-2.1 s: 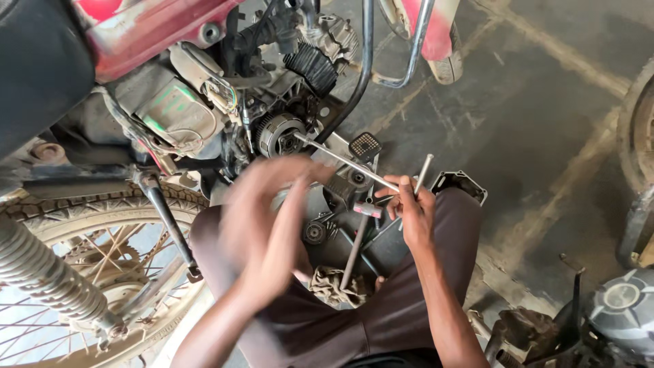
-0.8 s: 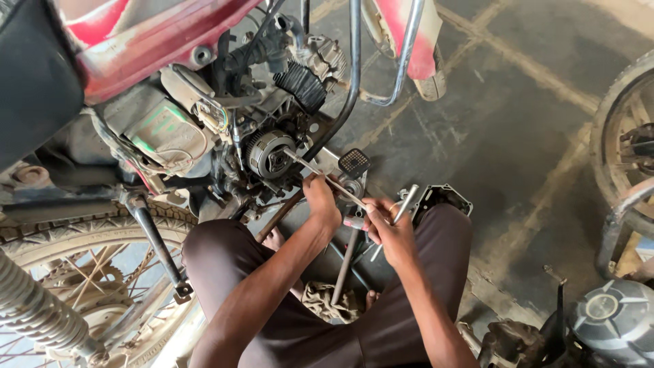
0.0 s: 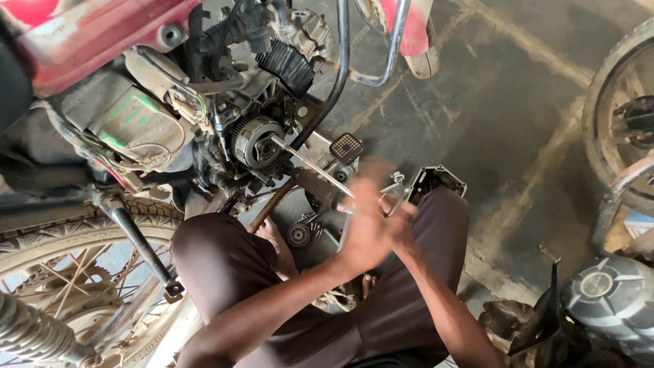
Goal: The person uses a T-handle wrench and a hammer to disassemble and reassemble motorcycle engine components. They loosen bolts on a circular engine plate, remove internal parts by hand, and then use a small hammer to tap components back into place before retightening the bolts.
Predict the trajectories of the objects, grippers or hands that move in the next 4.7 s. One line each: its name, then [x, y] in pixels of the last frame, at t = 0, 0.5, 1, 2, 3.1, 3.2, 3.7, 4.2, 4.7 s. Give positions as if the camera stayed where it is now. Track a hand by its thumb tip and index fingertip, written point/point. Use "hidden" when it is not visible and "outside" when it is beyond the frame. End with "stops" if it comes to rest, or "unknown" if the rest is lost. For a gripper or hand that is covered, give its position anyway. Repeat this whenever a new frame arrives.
steel T-handle socket wrench: [334, 182] [333, 177] [328, 174] [341, 187] [332, 197] stops
left hand: [400, 212]/[388, 182] [423, 190]/[422, 193] [346, 186]/[352, 186] [337, 160]/[338, 164] [327, 178]/[328, 180] [328, 178]/[328, 180] [328, 173]/[326, 177] stops
right hand: [356, 212]/[355, 196] [359, 199]/[361, 193] [366, 201]/[370, 195] [395, 227]/[391, 225] [369, 223]/[364, 215] [371, 222]/[365, 214] [376, 220]/[369, 215] [373, 215]/[367, 211] [370, 219]/[365, 214]

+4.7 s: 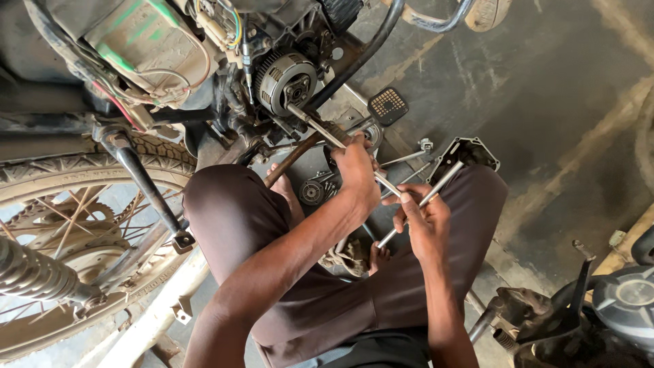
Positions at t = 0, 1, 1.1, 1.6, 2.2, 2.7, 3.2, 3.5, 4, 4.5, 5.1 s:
steel T-handle socket wrench: [362, 164] [364, 163] [363, 164] [374, 141] [355, 149] [359, 155] [363, 156] [362, 156] [364, 161] [363, 159] [359, 157]
left hand: [361, 133]/[359, 143] [465, 177]/[459, 179] [463, 177]/[458, 180] [445, 168]/[439, 186] [393, 160]/[399, 166] [388, 150]/[386, 157] [381, 142]/[385, 149] [379, 141]/[380, 146] [381, 147]/[381, 152] [376, 147]/[378, 150] [383, 148]/[383, 152]
right hand: [405, 196]/[399, 189] [413, 197]/[416, 185] [414, 197]/[414, 184] [432, 159]/[432, 149] [401, 171]/[404, 163] [418, 194]/[413, 190] [411, 220]/[404, 216] [436, 216]/[426, 207] [431, 200]/[424, 189] [457, 222]/[453, 203] [421, 235]/[410, 224]

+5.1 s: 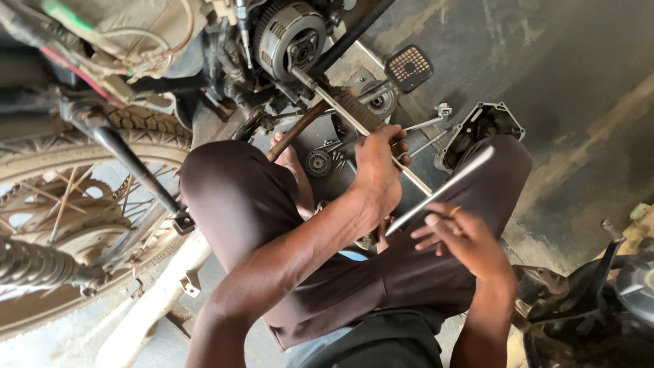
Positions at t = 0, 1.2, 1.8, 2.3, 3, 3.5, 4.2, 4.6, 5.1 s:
left hand: [395, 127]/[395, 132] [393, 125]/[395, 131] [398, 150]/[392, 131] [416, 157]/[406, 142] [409, 152]/[397, 137] [408, 143]/[400, 134] [404, 144]/[400, 129] [403, 136]/[399, 128] [412, 123]/[409, 132]
right hand: [434, 222]/[422, 209] [454, 199]/[457, 192] [416, 220]/[426, 191] [439, 206]/[438, 177] [427, 199]/[424, 174] [428, 198]/[430, 167] [436, 203]/[441, 180] [479, 201]/[455, 185] [429, 233]/[410, 242]

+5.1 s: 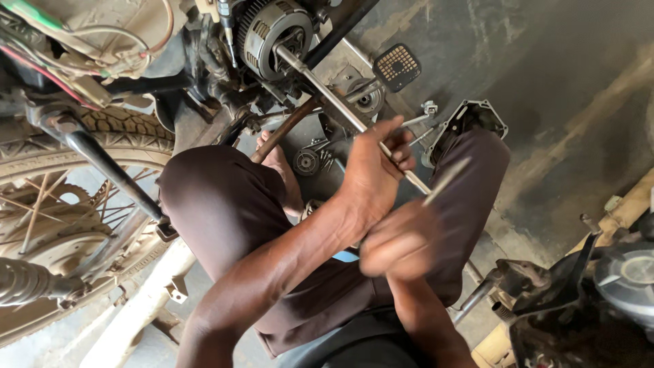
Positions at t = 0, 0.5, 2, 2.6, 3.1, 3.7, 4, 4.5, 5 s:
left hand: [397, 117]/[394, 127] [380, 118]/[380, 127] [377, 111]/[377, 116] [381, 111]/[376, 115] [375, 105]/[374, 106] [361, 94]/[366, 100] [369, 96]/[373, 99] [372, 108]/[376, 110] [377, 110]/[376, 114]
right hand: [421, 227]/[403, 237] [355, 246]/[360, 242] [404, 194]/[409, 193] [440, 190]/[429, 170] [463, 175]/[489, 155] [463, 179]/[459, 147] [420, 223]/[410, 221] [432, 202]/[427, 191] [446, 182]/[431, 171]

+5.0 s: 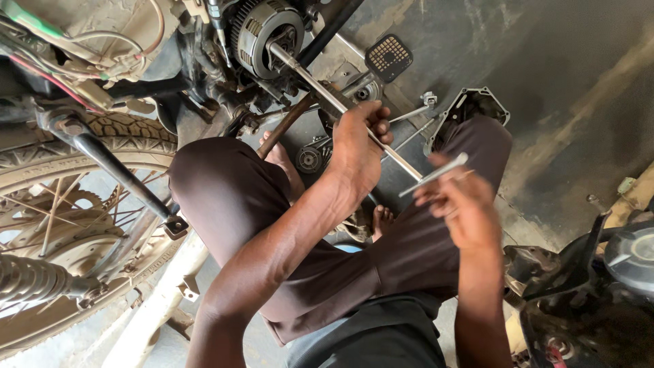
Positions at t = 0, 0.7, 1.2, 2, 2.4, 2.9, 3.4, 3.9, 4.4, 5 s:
steel T-handle socket wrench: [355, 120] [353, 117] [358, 123] [367, 126] [366, 125] [363, 123] [362, 124] [357, 126] [360, 115] [355, 121]
left hand: [375, 103]/[374, 107] [374, 111]/[374, 109] [382, 127]/[379, 117] [386, 133]/[382, 122] [387, 130]/[382, 121] [384, 121]/[384, 118] [385, 124]/[384, 120] [475, 186]/[452, 117] [470, 133]/[463, 151] [439, 141]/[423, 162]
right hand: [445, 174]/[431, 164] [496, 167]/[490, 159] [431, 203]/[427, 187] [417, 177]/[411, 162] [418, 176]/[412, 161] [407, 175]/[413, 159] [406, 176]/[414, 165] [449, 185]/[437, 154] [400, 182]/[407, 161] [394, 182]/[403, 174]

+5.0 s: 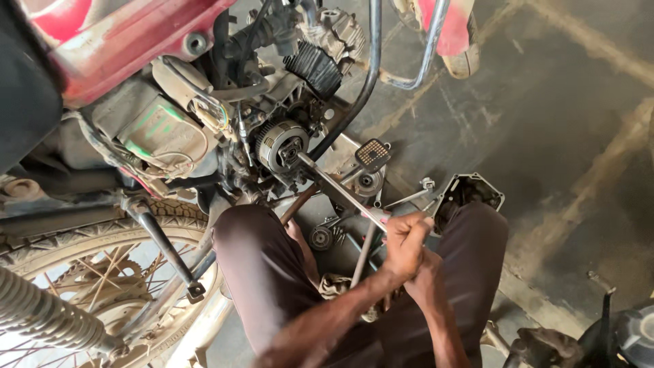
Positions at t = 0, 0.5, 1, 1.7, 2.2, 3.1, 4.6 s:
left hand: [428, 222]/[417, 240] [403, 264]/[400, 281] [405, 240]/[403, 265] [376, 238]/[375, 233] [363, 201]/[381, 205] [342, 191]/[359, 189] [352, 197]/[356, 187]
right hand: [398, 259]/[405, 251] [398, 262]/[394, 246] [405, 254]/[402, 238] [409, 231]/[414, 209] [396, 258]/[384, 253] [415, 250]/[423, 238] [402, 241]/[390, 239]

